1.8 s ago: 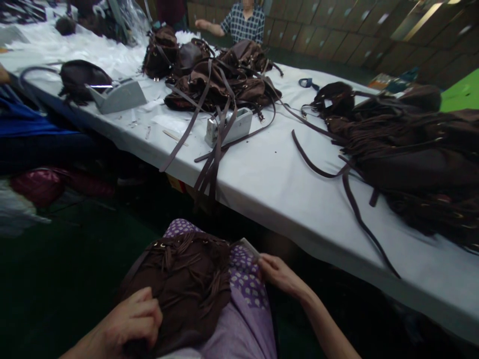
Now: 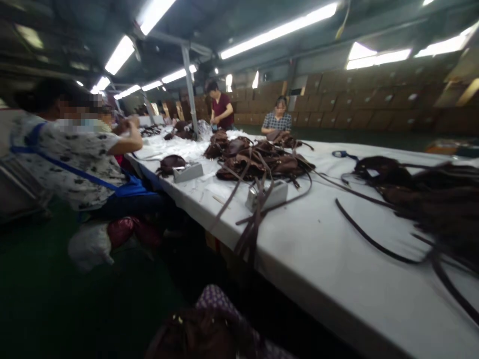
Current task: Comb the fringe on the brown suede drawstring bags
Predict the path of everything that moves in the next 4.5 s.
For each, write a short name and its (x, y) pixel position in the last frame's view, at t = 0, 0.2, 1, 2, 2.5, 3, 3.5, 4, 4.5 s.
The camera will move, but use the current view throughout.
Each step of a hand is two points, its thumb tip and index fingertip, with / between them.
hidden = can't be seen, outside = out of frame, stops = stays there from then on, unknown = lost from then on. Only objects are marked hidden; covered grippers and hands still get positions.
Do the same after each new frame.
small white comb: hidden (266, 350) (258, 354) (260, 329) (266, 329) (248, 335) (245, 349) outside (304, 321)

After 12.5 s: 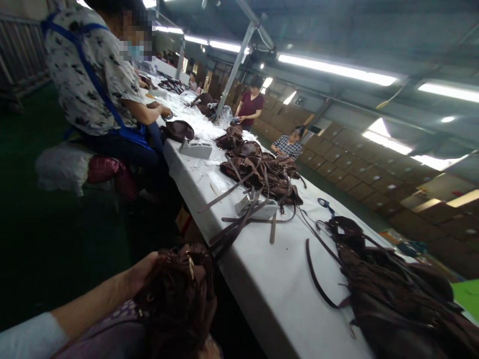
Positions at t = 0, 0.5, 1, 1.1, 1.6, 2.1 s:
brown suede fringed drawstring bag: (178, 301) (184, 283) (171, 316) (174, 318) (180, 319) (178, 313)
small white comb: hidden (236, 335) (245, 331) (229, 324) (208, 305) (259, 325)
left hand: (176, 253)/(181, 261) (152, 297)/(176, 248) (171, 301)/(175, 276) (176, 301)/(179, 281) (174, 295)/(174, 290) (171, 281)/(170, 274)

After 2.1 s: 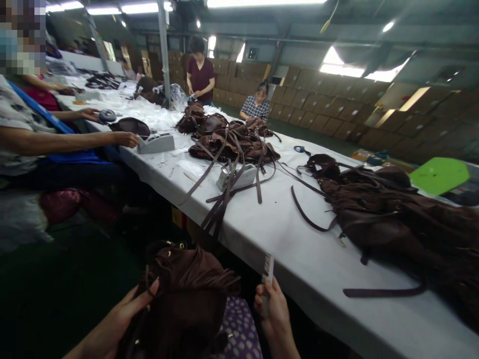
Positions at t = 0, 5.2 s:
small white comb: (267, 275) (281, 305)
right hand: (270, 274)/(266, 269) (294, 335)/(286, 306)

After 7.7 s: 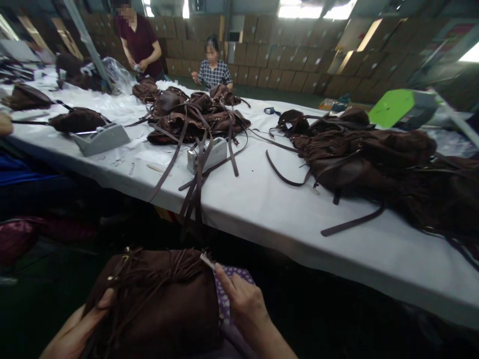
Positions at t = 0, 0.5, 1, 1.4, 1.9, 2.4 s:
brown suede fringed drawstring bag: (163, 296) (167, 288) (174, 283) (181, 291) (180, 298) (177, 312)
small white comb: (209, 262) (216, 290) (221, 280) (235, 267) (187, 277) (212, 263)
right hand: (243, 286)/(228, 261) (201, 294)/(202, 273) (205, 281)/(206, 268) (233, 273)/(228, 274) (209, 297)/(193, 275) (232, 273)/(217, 260)

